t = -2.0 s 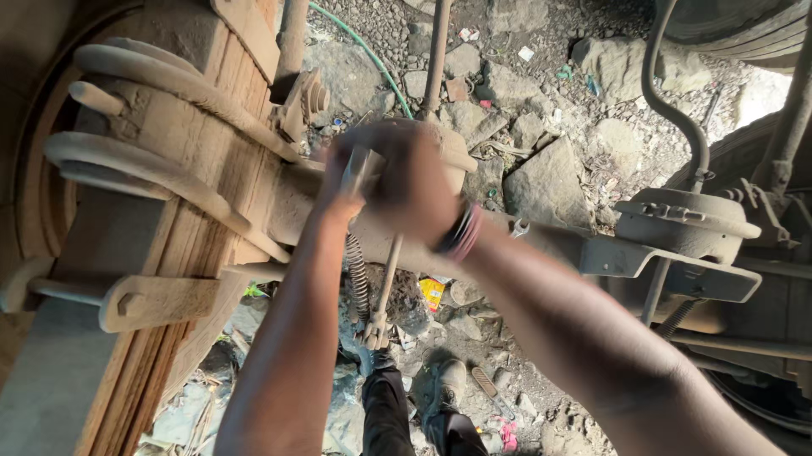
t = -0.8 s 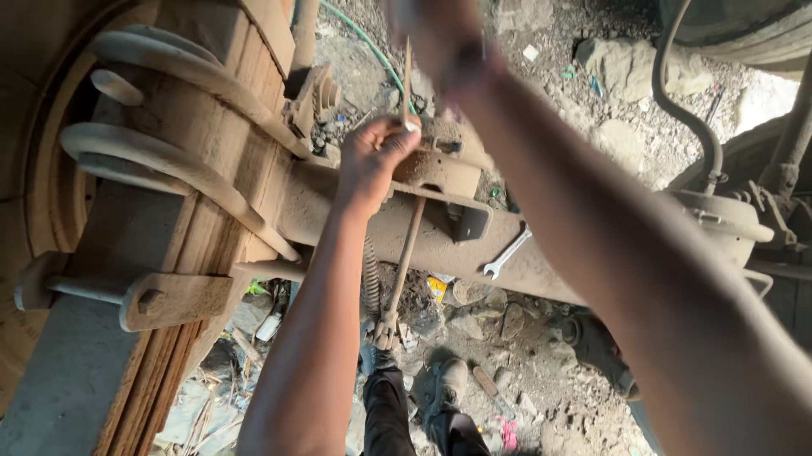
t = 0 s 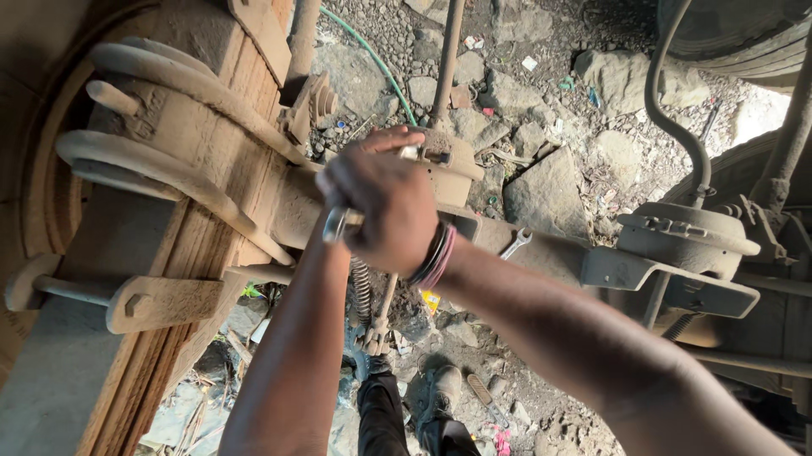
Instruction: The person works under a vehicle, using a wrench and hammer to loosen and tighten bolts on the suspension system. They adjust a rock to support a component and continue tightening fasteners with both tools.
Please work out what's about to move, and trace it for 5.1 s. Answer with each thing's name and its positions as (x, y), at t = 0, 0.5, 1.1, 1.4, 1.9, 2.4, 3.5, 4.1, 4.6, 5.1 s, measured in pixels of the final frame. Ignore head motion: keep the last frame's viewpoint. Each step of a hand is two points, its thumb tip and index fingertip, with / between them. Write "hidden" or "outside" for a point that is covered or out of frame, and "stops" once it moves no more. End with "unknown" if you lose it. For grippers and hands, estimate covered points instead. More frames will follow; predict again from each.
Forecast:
long silver ring spanner: (370, 190) (410, 86) (396, 78) (374, 215) (369, 213) (382, 198) (358, 200) (365, 203) (395, 92) (352, 191)
left hand: (385, 148)/(409, 144) (405, 167)/(417, 159) (401, 147)/(406, 132) (392, 156)/(406, 141) (395, 152)/(411, 141) (344, 195)/(401, 142) (387, 161)/(395, 154) (389, 160)/(396, 145) (395, 157)/(396, 153) (381, 149)/(383, 133)
right hand: (330, 188)/(339, 173) (392, 13)/(388, 42) (381, 91)/(381, 82) (319, 256)/(337, 236) (321, 235)/(333, 224) (344, 206)/(355, 202) (315, 201)/(324, 189) (330, 216)/(332, 205) (385, 20)/(381, 6) (328, 197)/(321, 177)

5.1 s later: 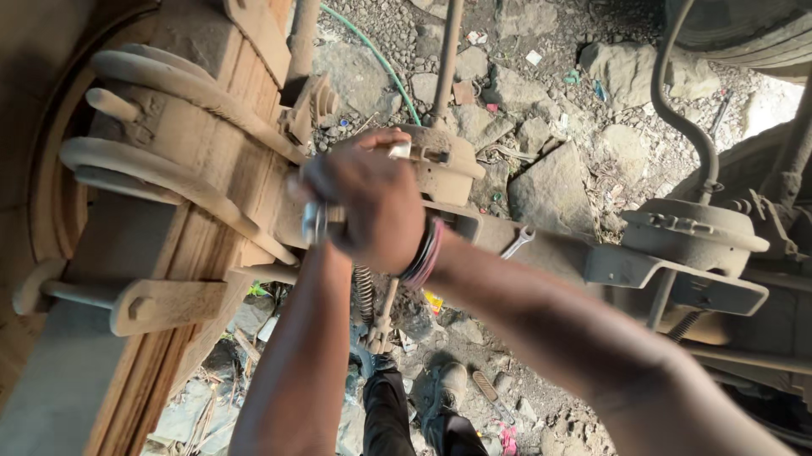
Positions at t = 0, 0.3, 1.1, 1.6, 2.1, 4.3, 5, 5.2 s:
long silver ring spanner: (355, 187) (365, 209) (388, 94) (416, 72) (386, 133) hidden (286, 265) (290, 264)
left hand: (386, 143)/(389, 126) (386, 143)/(399, 134) (396, 156)/(407, 137) (413, 137)/(416, 138) (376, 153)/(378, 147) (362, 246)/(361, 239) (317, 277)/(322, 267) (319, 277)/(325, 268)
right hand: (330, 194)/(323, 174) (320, 235)/(327, 222) (379, 117)/(383, 109) outside/(408, 2) (473, 229)/(504, 177) (481, 443)/(469, 440) (452, 395)/(462, 383) (451, 396)/(464, 381)

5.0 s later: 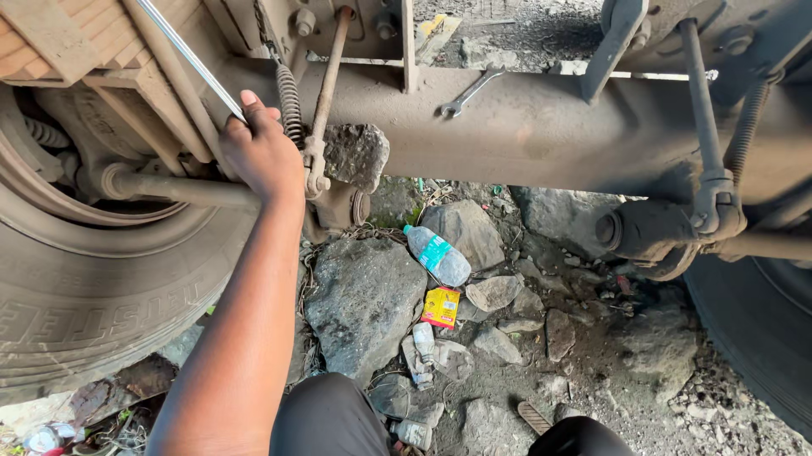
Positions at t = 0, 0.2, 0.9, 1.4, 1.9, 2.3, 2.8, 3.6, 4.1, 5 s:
long silver ring spanner: (190, 57) (198, 59) (219, 34) (212, 44) (215, 46) (213, 49) (222, 57) (246, 76) (257, 78) (260, 80)
hammer with orange handle: hidden hidden outside outside outside outside (486, 254) (471, 334) (467, 335) (483, 354)
left hand: (248, 91)/(269, 118) (252, 92)/(273, 119) (277, 104)/(282, 129) (279, 108)/(288, 137) (278, 108)/(288, 134) (274, 106)/(282, 121) (268, 95)/(274, 112) (269, 92)/(278, 120) (273, 91)/(282, 117) (276, 87)/(287, 113)
right hand: (578, 377)/(587, 364) (568, 348)/(581, 327) outside outside outside outside (475, 299)/(476, 289) (463, 337)/(468, 340) (469, 318)/(462, 324) (457, 340)/(461, 336)

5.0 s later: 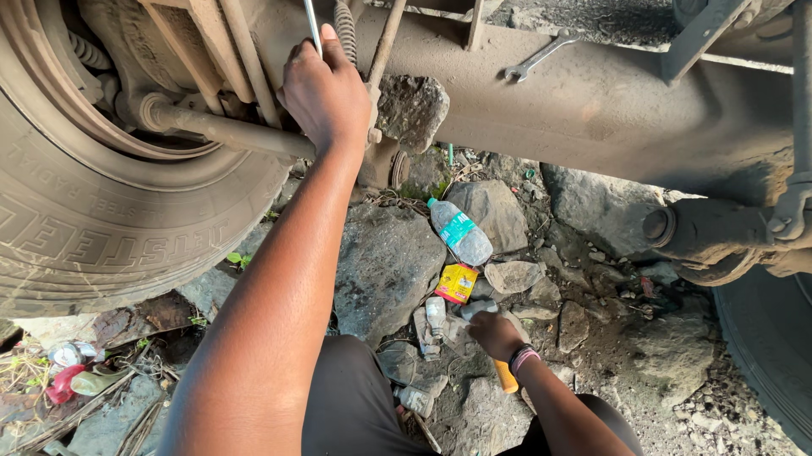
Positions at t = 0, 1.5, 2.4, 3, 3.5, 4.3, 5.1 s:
long silver ring spanner: (311, 18) (319, 21) (320, 22) (320, 11) (323, 20) (327, 32) (320, 21)
right hand: (470, 330)/(474, 326) (462, 341)/(468, 332) (462, 343)/(469, 334) (462, 342)/(469, 332) (453, 324)/(454, 318) (409, 163)/(453, 60) (401, 149)/(436, 62)

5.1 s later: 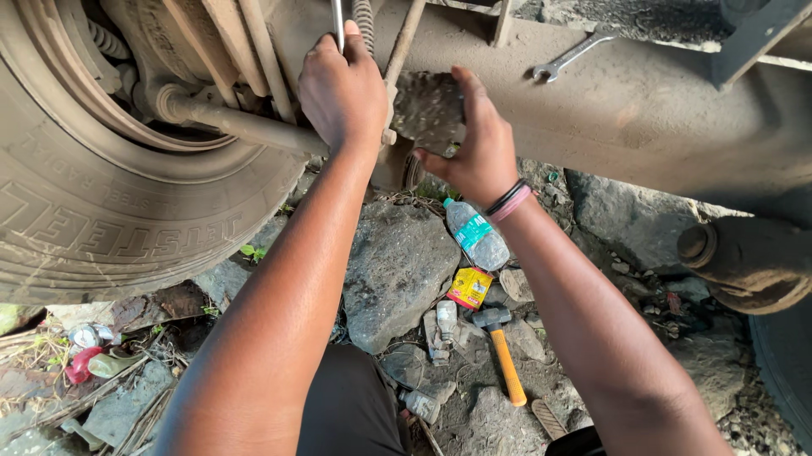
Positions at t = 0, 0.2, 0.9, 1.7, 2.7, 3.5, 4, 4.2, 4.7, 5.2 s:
long silver ring spanner: (337, 18) (336, 13) (342, 14) (349, 20) (352, 31) (352, 23) (340, 18) (333, 20) (324, 15) (320, 21)
dark speckled rock: (429, 109) (430, 109) (427, 109) (430, 107) (432, 108) (432, 106) (439, 99) (441, 101) (444, 113) (444, 120)
left hand: (349, 24)/(351, 57) (350, 25)/(349, 60) (353, 26)/(356, 62) (358, 23)/(357, 58) (363, 22)/(360, 61) (362, 23)/(360, 61) (355, 26)/(361, 61) (352, 24)/(357, 55) (350, 30)/(365, 60) (350, 40)/(368, 72)
right hand: (417, 153)/(459, 64) (420, 156)/(462, 64) (423, 158)/(475, 59) (423, 156)/(473, 57) (422, 157)/(470, 61) (421, 146)/(469, 64) (427, 141)/(472, 57) (427, 141)/(475, 61) (461, 105)/(465, 75) (456, 112)/(463, 84)

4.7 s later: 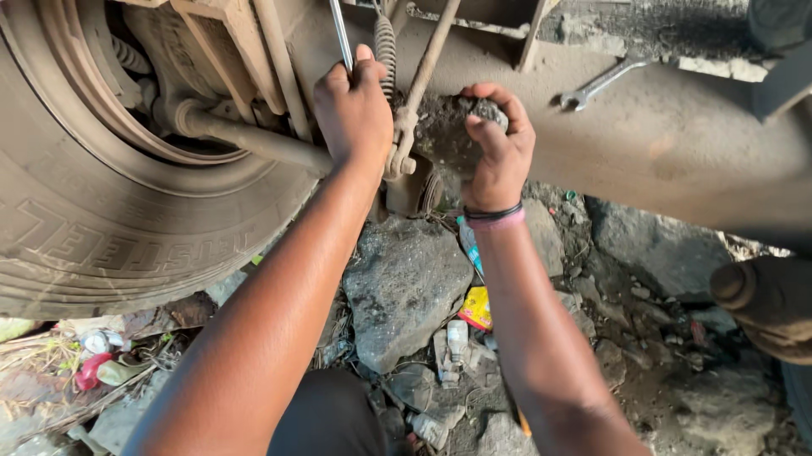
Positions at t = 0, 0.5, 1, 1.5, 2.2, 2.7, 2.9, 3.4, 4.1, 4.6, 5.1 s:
long silver ring spanner: (339, 28) (334, 33) (355, 54) (338, 43) (323, 39) (360, 39) stops
left hand: (364, 44)/(378, 73) (364, 54)/(381, 86) (368, 37)/(364, 71) (350, 41)/(363, 64) (344, 56)/(372, 71) (367, 37)/(367, 57) (368, 37)/(364, 58) (363, 40)/(362, 65) stops
right hand: (474, 124)/(481, 93) (469, 131)/(478, 103) (479, 108)/(480, 89) (460, 118)/(459, 139) (473, 117)/(460, 144) (479, 115)/(469, 142) (479, 110)/(470, 138) (473, 122)/(468, 133) stops

